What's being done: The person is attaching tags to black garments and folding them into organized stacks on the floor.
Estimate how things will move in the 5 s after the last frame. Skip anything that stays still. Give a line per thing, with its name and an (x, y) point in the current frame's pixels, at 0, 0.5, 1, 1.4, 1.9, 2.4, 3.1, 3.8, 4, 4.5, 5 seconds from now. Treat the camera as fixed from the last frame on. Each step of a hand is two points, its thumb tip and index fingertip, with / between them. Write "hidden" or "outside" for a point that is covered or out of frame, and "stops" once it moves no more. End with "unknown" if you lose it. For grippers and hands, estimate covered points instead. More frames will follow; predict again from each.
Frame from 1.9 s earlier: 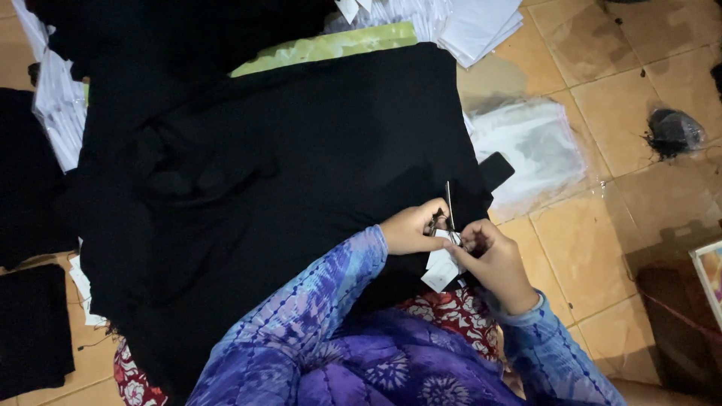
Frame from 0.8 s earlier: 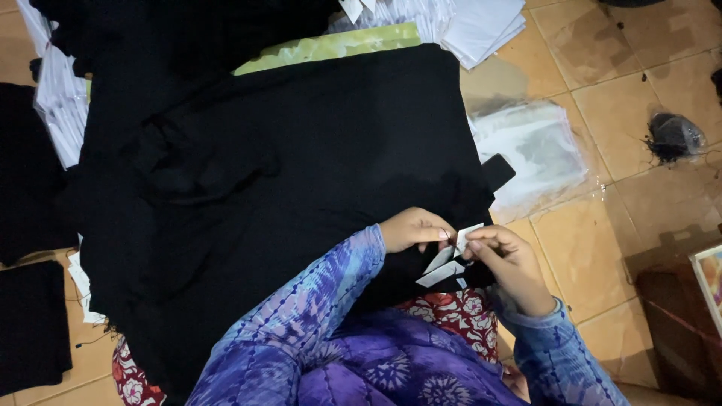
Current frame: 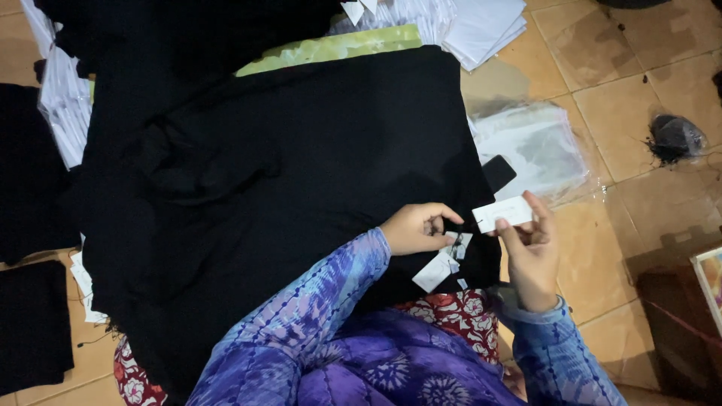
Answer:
white paper hang tag: (457, 244) (454, 244) (453, 240) (470, 237) (501, 225) (496, 206) (495, 203) (488, 202) (498, 196) (485, 201) (444, 271)
white paper hang tag: (502, 213) (461, 217) (466, 218) (472, 220) (454, 207) (460, 205) (428, 192) (417, 177) (431, 199) (437, 302) (417, 204)
left hand: (448, 241)/(459, 222) (448, 231)/(451, 228) (444, 219)/(447, 224) (444, 218)/(447, 223) (450, 233)/(454, 227) (450, 233)/(460, 221) (433, 199)/(447, 203) (431, 180)/(434, 182) (444, 211)/(447, 199) (438, 291)/(457, 285) (423, 209)/(436, 194)
right hand: (499, 222)/(527, 191) (480, 231)/(478, 234) (455, 255)/(449, 236) (471, 243)/(470, 246) (511, 222)/(519, 209) (506, 200)/(514, 190) (520, 191)/(522, 188) (515, 190)/(517, 184) (524, 188)/(524, 183) (504, 180)/(498, 175) (471, 277)/(467, 261)

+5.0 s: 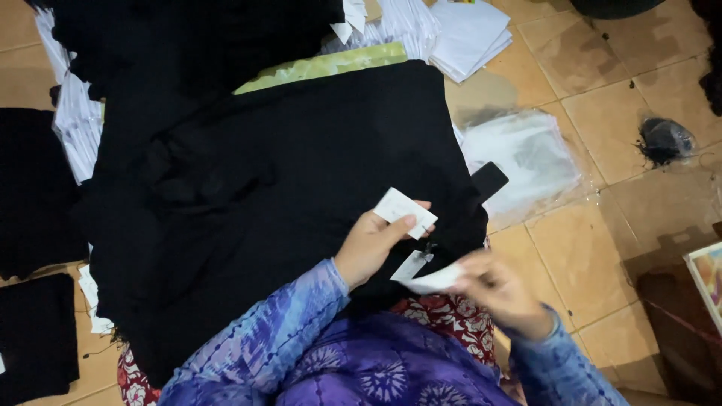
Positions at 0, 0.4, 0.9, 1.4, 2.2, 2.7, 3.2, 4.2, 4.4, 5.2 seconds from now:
black long-sleeved garment: (284, 209) (284, 209) (287, 204) (288, 202) (295, 212) (301, 219) (290, 215) (287, 218) stops
white paper hang tag: (434, 279) (384, 266) (390, 265) (389, 222) (389, 222) (389, 222) (389, 222) (389, 222) (404, 236) (455, 200)
left hand: (411, 218)/(424, 204) (424, 222)/(436, 207) (408, 283)/(430, 246) (401, 236)/(408, 228) (178, 273)/(136, 246) (136, 264)/(131, 267) (147, 275)/(144, 282) (174, 314)/(132, 283) (205, 284)/(169, 253) (213, 285)/(170, 255)
right hand: (461, 285)/(456, 268) (445, 264)/(450, 250) (466, 296)/(464, 294) (466, 259)/(458, 241) (465, 177)/(471, 163) (475, 160)/(472, 156) (468, 173)/(459, 177) (478, 189)/(483, 179) (440, 213)/(447, 198) (484, 185)/(484, 164)

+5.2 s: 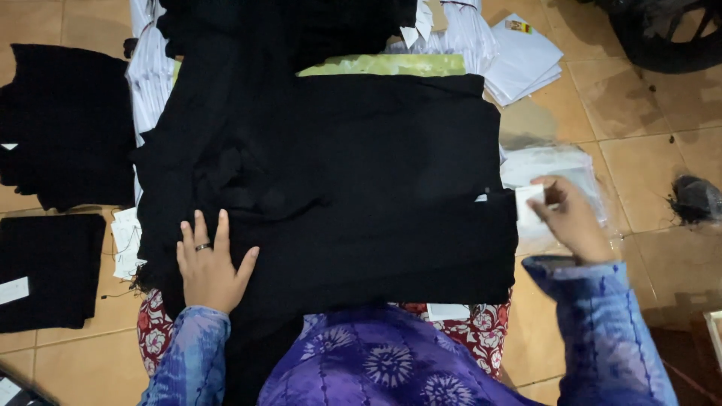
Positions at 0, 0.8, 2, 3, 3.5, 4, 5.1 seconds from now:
black long-sleeved garment: (329, 197) (329, 197) (319, 202) (338, 199) (346, 198) (338, 204) (355, 203)
white paper hang tag: (530, 203) (513, 201) hidden hidden hidden hidden hidden
left hand: (254, 251)/(221, 214) (254, 251)/(218, 214) (247, 244)/(196, 210) (225, 248)/(211, 246) (203, 253)/(203, 238) (205, 253)/(201, 246) (204, 252)/(205, 231)
right hand: (530, 207)/(533, 187) (529, 214)/(516, 177) (361, 49)/(358, 35) outside (491, 130)/(493, 139) (500, 147)/(499, 153) (506, 75)/(499, 85)

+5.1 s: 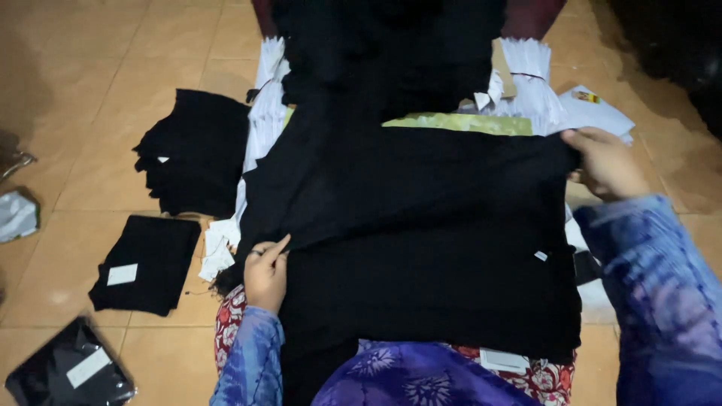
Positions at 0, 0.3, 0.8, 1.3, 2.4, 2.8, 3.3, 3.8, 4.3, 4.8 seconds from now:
black long-sleeved garment: (412, 237) (400, 233) (395, 233) (392, 237) (392, 237) (417, 233) (417, 250) (394, 249) (395, 243) (409, 242)
left hand: (283, 255)/(288, 237) (283, 254)/(287, 244) (340, 240)/(350, 221) (410, 249)/(407, 206) (275, 194)/(273, 179) (313, 147)/(299, 146) (302, 143)/(289, 142) (276, 241)/(266, 245) (285, 243)/(288, 245) (298, 246)/(299, 228)
right hand: (578, 133)/(570, 141) (580, 174)/(577, 178) (555, 234)/(552, 241) (539, 237)/(560, 205) (454, 175)/(446, 166) (538, 175)/(526, 165) (574, 169)/(574, 165) (591, 248)/(585, 238) (587, 267)/(580, 256) (535, 234)/(551, 205)

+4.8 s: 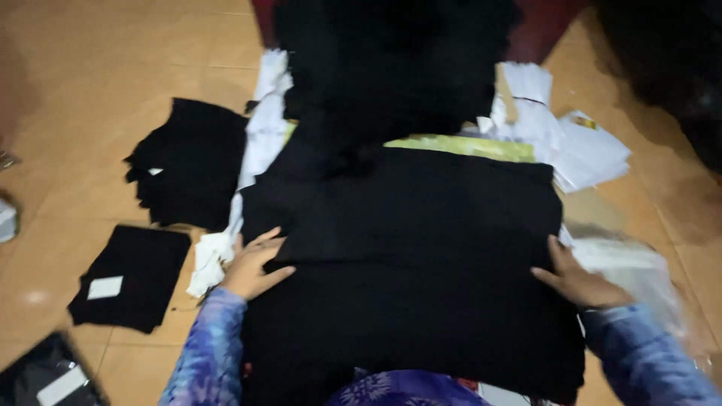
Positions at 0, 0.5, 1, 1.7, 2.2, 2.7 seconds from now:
left hand: (292, 268)/(294, 249) (294, 265)/(294, 245) (293, 259)/(294, 247) (273, 222)/(283, 210) (266, 216)/(262, 214) (253, 243)/(245, 254)
right hand: (534, 267)/(551, 238) (356, 191)/(370, 156) (424, 110)/(421, 114) (422, 394)/(416, 389) (444, 396)/(428, 383) (510, 345)/(486, 330)

